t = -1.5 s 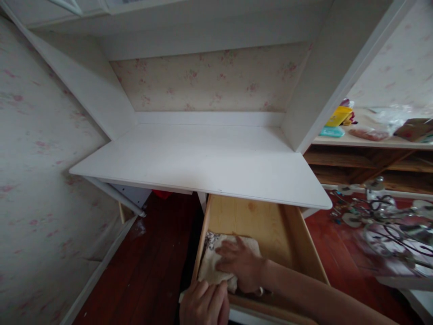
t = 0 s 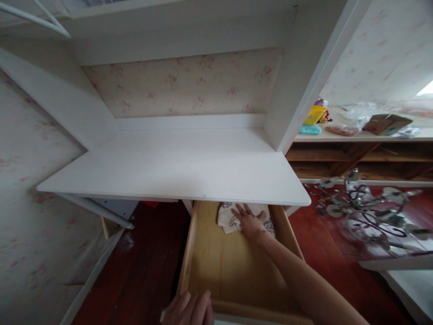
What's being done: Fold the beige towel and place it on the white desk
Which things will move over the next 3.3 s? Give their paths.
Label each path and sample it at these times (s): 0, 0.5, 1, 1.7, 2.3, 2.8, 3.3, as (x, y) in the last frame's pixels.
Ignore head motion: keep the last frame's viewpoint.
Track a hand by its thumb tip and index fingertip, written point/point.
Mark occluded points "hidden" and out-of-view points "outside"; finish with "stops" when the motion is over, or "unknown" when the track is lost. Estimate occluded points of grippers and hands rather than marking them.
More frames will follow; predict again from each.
beige patterned towel: (240, 217) (245, 219) (250, 268) (217, 264) (216, 232) (219, 216) (245, 218)
right hand: (247, 225)/(232, 211) (256, 229)/(242, 215) (271, 284)/(252, 267) (222, 294)/(211, 269) (209, 244)/(204, 230) (211, 224)/(206, 209) (257, 228)/(245, 215)

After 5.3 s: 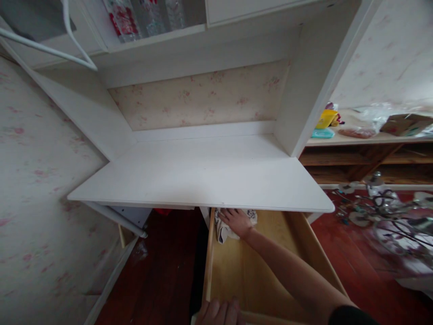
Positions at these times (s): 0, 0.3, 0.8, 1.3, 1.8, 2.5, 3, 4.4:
beige patterned towel: (230, 224) (234, 226) (228, 226) (226, 220) (250, 222) (284, 259) hidden hidden
wooden drawer with white front: hidden (265, 269) (265, 267) (267, 269) (267, 270) (269, 275) (268, 278) (263, 272)
right hand: (227, 220)/(219, 216) (236, 224)/(226, 218) (236, 220)/(229, 212) (227, 222)/(219, 215) (253, 221)/(248, 218) (293, 253)/(286, 257) unknown

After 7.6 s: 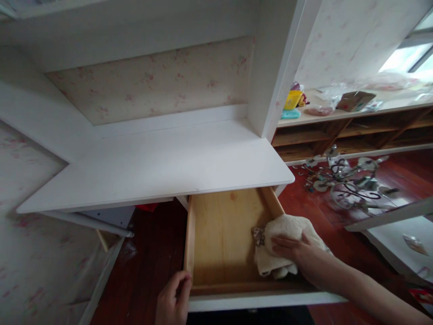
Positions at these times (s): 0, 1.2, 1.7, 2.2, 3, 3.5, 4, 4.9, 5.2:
beige patterned towel: (284, 244) (271, 229) (352, 208) (299, 245) (262, 213) hidden hidden (205, 203) (194, 206)
wooden drawer with white front: (240, 246) hidden (241, 232) (228, 203) (225, 198) stops
right hand: (295, 262)/(269, 253) (268, 229)/(259, 231) (363, 205)/(360, 190) (312, 248)/(309, 242) (264, 214)/(265, 205) unknown

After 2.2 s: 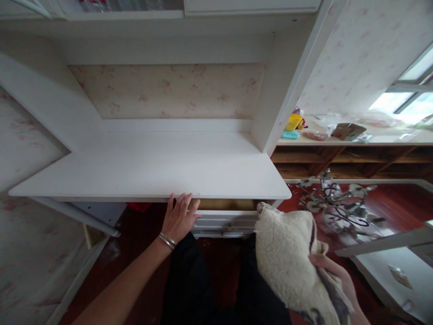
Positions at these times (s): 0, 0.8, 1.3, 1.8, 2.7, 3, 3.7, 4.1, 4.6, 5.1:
beige patterned towel: (294, 257) (258, 225) hidden hidden (207, 208) (195, 210) (234, 216) (251, 218) (256, 220) (233, 197)
left hand: (200, 215)/(199, 201) (185, 179)/(184, 174) (180, 179)/(179, 174) stops
right hand: (306, 261)/(303, 256) (261, 226)/(262, 217) unknown

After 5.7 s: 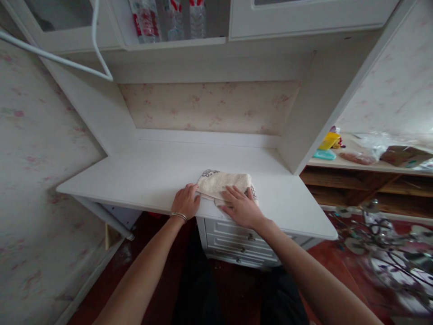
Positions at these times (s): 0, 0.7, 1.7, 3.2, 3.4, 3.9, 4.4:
beige patterned towel: (225, 185) (227, 187) (227, 187) (211, 178) stops
left hand: (197, 196)/(199, 187) (227, 204)/(229, 193) (255, 203)/(259, 197) (184, 187)/(185, 188) (185, 189)/(187, 190) (222, 249)/(224, 248) (242, 264)/(248, 268)
right hand: (222, 208)/(220, 194) (245, 215)/(243, 205) (263, 209)/(257, 211) (260, 202)/(252, 200) (260, 204)/(253, 203) (234, 291)/(224, 264) outside/(202, 320)

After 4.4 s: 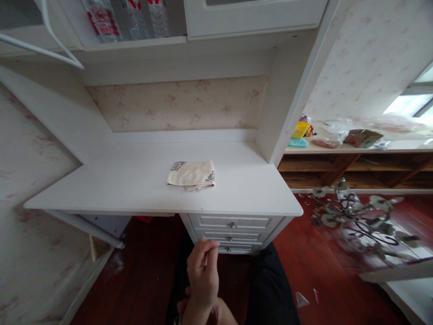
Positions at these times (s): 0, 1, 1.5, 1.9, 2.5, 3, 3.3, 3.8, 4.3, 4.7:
left hand: (214, 247)/(219, 250) (171, 189)/(171, 194) stops
right hand: outside/(182, 304) (281, 186)/(283, 186) stops

